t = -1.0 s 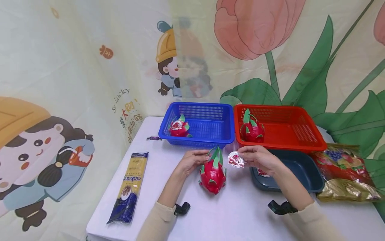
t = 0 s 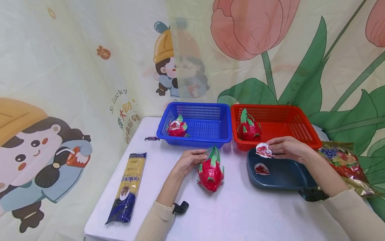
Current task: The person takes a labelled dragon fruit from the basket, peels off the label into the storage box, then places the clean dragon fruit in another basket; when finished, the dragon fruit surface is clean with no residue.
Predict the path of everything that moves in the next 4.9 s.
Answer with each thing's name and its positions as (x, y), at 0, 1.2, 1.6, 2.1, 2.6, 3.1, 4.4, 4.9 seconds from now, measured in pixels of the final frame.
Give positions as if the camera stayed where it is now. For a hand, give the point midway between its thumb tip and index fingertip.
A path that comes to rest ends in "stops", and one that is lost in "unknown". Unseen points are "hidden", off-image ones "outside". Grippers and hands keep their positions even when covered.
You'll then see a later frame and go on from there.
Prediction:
white and red sticker label: (263, 151) (276, 169) stops
right hand: (266, 146) (278, 163) (278, 165) (284, 160) (275, 154) (252, 147) (215, 154) (217, 158)

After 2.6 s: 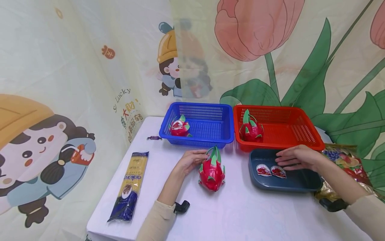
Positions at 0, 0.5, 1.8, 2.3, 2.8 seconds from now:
red dragon fruit with green tips: (212, 173) (212, 174) (213, 176) (214, 178) (223, 175)
right hand: (277, 155) (254, 148) (217, 154) (219, 158) (228, 153)

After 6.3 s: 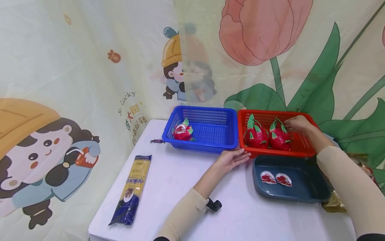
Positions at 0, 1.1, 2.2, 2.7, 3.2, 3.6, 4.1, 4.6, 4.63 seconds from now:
white and red sticker label: (180, 129) (180, 129) (180, 129) (180, 129) (180, 129) (180, 129) (181, 128) (187, 124) (188, 124)
left hand: (243, 149) (199, 146) (174, 141) stops
right hand: (286, 122) (250, 113) (200, 117) (193, 122) (188, 127) (188, 127) (189, 127) (194, 123) (194, 122)

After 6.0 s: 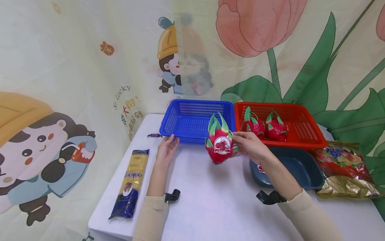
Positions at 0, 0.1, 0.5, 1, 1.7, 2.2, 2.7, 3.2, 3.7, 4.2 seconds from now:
red dragon fruit with green tips: (220, 143) (222, 149) (224, 163) (223, 173) (219, 169) stops
white and red sticker label: (222, 145) (224, 152) (225, 167) (223, 177) (219, 166) (215, 165) (219, 166) stops
left hand: (171, 136) (171, 135) (171, 136) (171, 136) (180, 138) (208, 153) (210, 153) stops
right hand: (230, 135) (231, 140) (234, 154) (232, 165) (229, 163) (227, 161) (227, 150) (221, 152) (220, 154) (219, 155)

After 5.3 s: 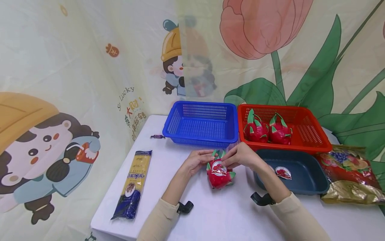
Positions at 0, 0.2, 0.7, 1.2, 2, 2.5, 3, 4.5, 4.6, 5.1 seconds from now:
white and red sticker label: (219, 169) (219, 169) (219, 169) (220, 168) (224, 161) (248, 154) (276, 156) (297, 170) stops
right hand: (221, 161) (221, 161) (222, 161) (223, 161) (227, 155) (250, 146) (280, 150) (295, 163) unknown

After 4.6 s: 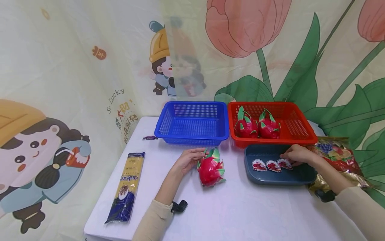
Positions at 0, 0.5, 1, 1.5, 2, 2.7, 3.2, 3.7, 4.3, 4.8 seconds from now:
red dragon fruit with green tips: (211, 169) (210, 170) (210, 170) (211, 170) (211, 170) (211, 170) (213, 171) (219, 176) (247, 167) (278, 139)
left hand: (204, 152) (204, 152) (204, 152) (204, 153) (204, 154) (205, 154) (206, 154) (207, 151) (216, 146) (230, 142)

